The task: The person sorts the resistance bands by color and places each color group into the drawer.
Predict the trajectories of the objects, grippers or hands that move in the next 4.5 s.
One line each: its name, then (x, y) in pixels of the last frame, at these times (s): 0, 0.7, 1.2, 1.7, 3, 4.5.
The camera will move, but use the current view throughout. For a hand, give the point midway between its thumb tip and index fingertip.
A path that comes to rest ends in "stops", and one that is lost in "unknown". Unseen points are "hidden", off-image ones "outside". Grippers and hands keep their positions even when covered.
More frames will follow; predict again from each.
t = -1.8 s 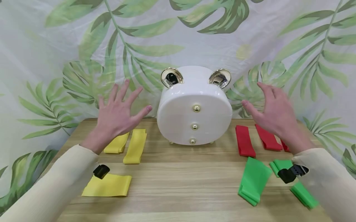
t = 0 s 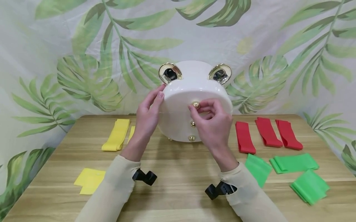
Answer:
white top drawer with gold knob: (195, 101) (195, 102) (195, 104) (195, 107) (196, 119) (196, 122)
right hand: (188, 107) (188, 107) (188, 110) (189, 114) (190, 132) (249, 117)

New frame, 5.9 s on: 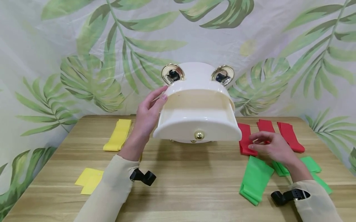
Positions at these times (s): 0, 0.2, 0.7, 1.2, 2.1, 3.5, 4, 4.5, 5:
red resistance band: (246, 139) (246, 139) (246, 139) (246, 139) (254, 135) (253, 136) (254, 120) (257, 99) hidden
right hand: (241, 141) (240, 144) (239, 150) (238, 148) (252, 128) (257, 119) (259, 99) (267, 72) unknown

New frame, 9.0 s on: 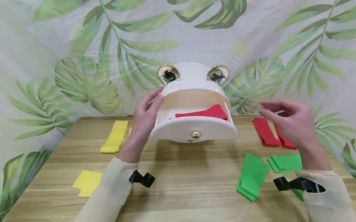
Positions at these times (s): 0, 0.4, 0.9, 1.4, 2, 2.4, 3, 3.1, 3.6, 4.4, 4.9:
red resistance band: (266, 133) (266, 133) (266, 133) (266, 133) (265, 132) (265, 131) (269, 130) (268, 130) (264, 129) (256, 131) (251, 129)
right hand: (253, 108) (260, 116) (264, 124) (262, 136) (261, 142) (261, 140) (266, 127) (267, 125) (269, 118) (261, 115) (258, 112)

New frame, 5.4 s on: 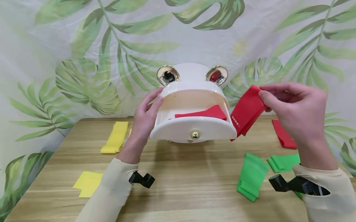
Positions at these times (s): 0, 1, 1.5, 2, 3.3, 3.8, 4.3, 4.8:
red resistance band: (248, 111) (201, 88) (176, 99) (195, 108) (202, 112) stops
right hand: (254, 91) (204, 64) (182, 82) (196, 93) (217, 105) (231, 103) (255, 104) (273, 112)

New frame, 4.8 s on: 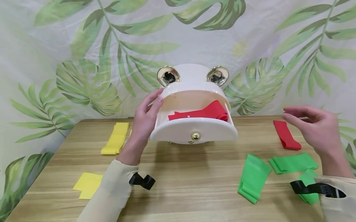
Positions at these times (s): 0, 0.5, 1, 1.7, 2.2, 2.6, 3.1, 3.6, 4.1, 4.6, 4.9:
red resistance band: (286, 135) (286, 135) (286, 135) (285, 135) (285, 133) (290, 135) (283, 135) hidden hidden (259, 124) (257, 114)
right hand: (274, 113) (287, 121) (285, 134) (280, 142) (281, 140) (283, 130) (280, 120) (271, 117) (267, 116) (264, 107) (263, 92)

